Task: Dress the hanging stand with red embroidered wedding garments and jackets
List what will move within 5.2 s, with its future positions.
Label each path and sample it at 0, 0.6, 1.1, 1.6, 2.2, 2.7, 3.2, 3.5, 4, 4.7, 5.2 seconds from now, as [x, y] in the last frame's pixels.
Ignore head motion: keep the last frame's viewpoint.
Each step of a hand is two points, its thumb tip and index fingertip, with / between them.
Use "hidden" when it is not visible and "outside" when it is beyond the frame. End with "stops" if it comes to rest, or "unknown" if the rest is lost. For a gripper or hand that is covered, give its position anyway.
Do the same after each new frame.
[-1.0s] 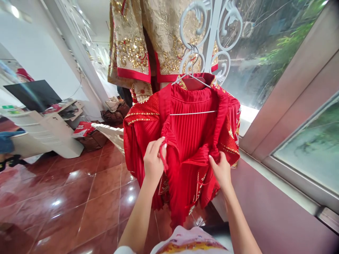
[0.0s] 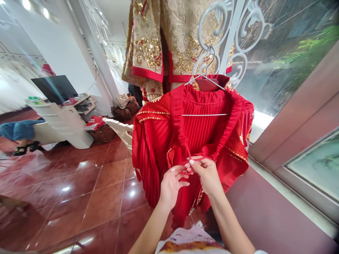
left hand: [178, 169]/[186, 168] [188, 152]/[185, 149] [173, 152]/[167, 152] [189, 158]/[191, 154] [194, 166]/[198, 162] [181, 153]/[182, 156] [109, 87]/[110, 92] [128, 112]/[128, 111] [193, 125]/[192, 120] [192, 122]/[194, 119] [187, 102]/[181, 101]
right hand: [190, 161]/[188, 160] [188, 163]/[186, 164] [186, 162]/[185, 166] [191, 163]/[193, 172] [192, 165]/[196, 175] [192, 166]/[196, 177] [249, 139]/[249, 147] [229, 123]/[228, 129] [214, 126]/[208, 119] [209, 120]/[206, 125] [228, 115]/[226, 118]

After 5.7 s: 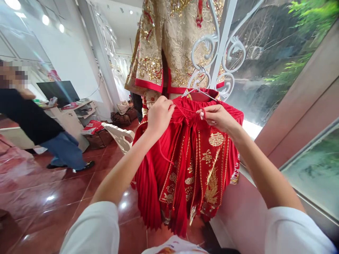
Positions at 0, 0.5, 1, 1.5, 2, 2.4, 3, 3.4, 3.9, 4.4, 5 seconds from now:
red pleated embroidered skirt: [186, 159] [186, 161] [186, 161] [186, 164] [186, 163] [186, 162] [183, 155] [185, 152] [186, 149] [185, 154] [183, 154]
left hand: [174, 106]/[175, 108] [191, 116]/[191, 117] [185, 117]/[185, 119] [188, 116]/[186, 115] [187, 116]/[183, 117] [188, 116]/[182, 115] [184, 152]/[180, 146] [177, 153]/[179, 152] [177, 158]/[177, 157] [174, 175]/[176, 174] [171, 177]/[175, 179]
right hand: [200, 115]/[196, 115] [196, 113]/[189, 113] [202, 117]/[201, 119] [206, 117]/[208, 117] [208, 131]/[219, 132] [214, 109]/[213, 115] [205, 150]/[203, 154] [182, 164]/[181, 165] [179, 169]/[179, 173] [177, 166]/[178, 170] [184, 129]/[185, 134]

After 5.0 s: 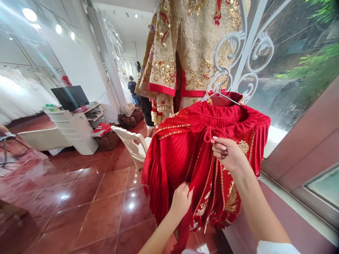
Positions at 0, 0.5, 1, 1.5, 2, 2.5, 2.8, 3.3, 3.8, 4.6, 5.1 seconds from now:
red pleated embroidered skirt: [204, 164] [205, 168] [204, 170] [191, 172] [189, 171] [201, 174] [202, 172] [205, 169] [204, 172] [208, 168] [208, 164]
left hand: [189, 187]/[193, 189] [157, 143]/[149, 132] [161, 130]/[166, 119] [147, 112]/[157, 105] [132, 103]/[146, 97] [197, 106]/[193, 101] [191, 101]/[191, 104] [183, 99]/[181, 107] [193, 102]/[191, 105] [231, 96]/[226, 102] [230, 99]/[225, 101]
right hand: [209, 139]/[209, 143] [202, 116]/[208, 122] [200, 96]/[199, 95] [204, 97]/[201, 95] [201, 99]/[199, 99] [245, 119]/[243, 114] [245, 118]/[239, 113] [253, 97]/[250, 100] unknown

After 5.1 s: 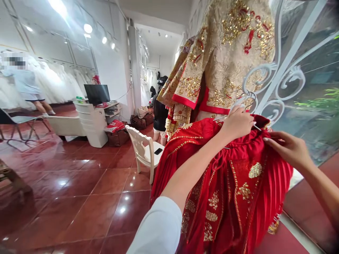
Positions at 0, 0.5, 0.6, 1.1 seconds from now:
red pleated embroidered skirt: [222, 185] [215, 186] [212, 184] [205, 178]
left hand: [255, 122]/[248, 124] [210, 123]/[212, 115] [193, 131]/[192, 121] [174, 123]/[174, 119]
right hand: [266, 139]/[266, 138] [290, 141]/[284, 144] [281, 137]/[278, 134] [239, 110]/[241, 114]

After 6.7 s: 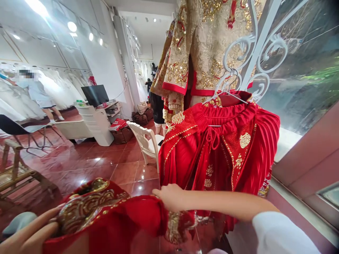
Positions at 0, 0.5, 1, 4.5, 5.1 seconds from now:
red jacket with gold embroidery: [109, 219] [107, 133] [166, 134] hidden hidden
right hand: [166, 199]/[158, 195] [169, 68]/[172, 67] [181, 110]/[177, 115] [238, 113]/[241, 113] unknown

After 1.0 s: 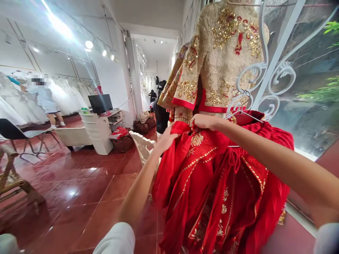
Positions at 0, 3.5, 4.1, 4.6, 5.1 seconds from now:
red jacket with gold embroidery: [177, 152] hidden hidden hidden [220, 112]
right hand: [194, 127]/[190, 132] [253, 133]/[258, 133] unknown

